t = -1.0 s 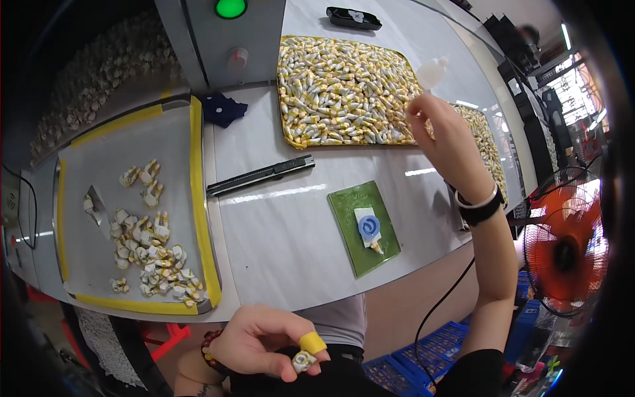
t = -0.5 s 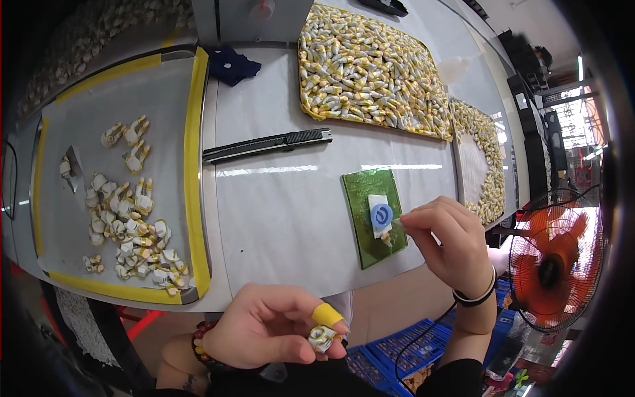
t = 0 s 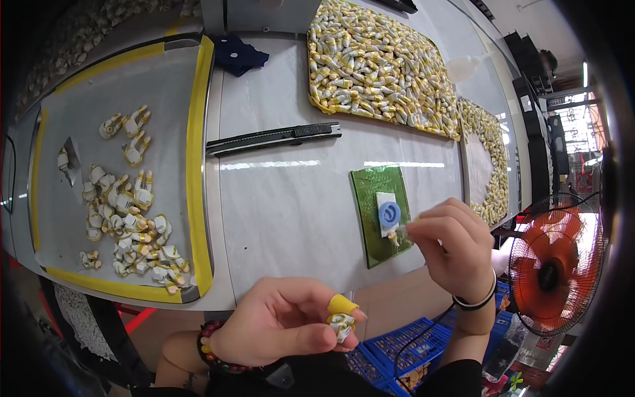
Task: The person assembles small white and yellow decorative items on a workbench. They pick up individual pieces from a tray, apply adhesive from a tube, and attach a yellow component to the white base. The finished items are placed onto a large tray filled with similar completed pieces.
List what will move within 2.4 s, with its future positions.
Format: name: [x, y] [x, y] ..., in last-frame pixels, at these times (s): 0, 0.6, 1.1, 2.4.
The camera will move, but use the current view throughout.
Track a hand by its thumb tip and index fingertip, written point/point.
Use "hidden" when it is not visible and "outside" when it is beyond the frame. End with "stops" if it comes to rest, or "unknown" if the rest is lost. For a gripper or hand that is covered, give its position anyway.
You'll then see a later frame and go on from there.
white and yellow figurine body: [341, 327] [352, 334] [355, 335] [333, 321]
small white and yellow limb piece: [405, 228] [363, 327] [362, 326] hidden
left hand: [326, 338]/[347, 314] [333, 327]/[351, 331] [342, 330]/[352, 336] [301, 318]/[352, 316]
right hand: [415, 239]/[416, 233] [376, 339]/[376, 329] [377, 349]/[370, 327] [484, 191]/[486, 179]

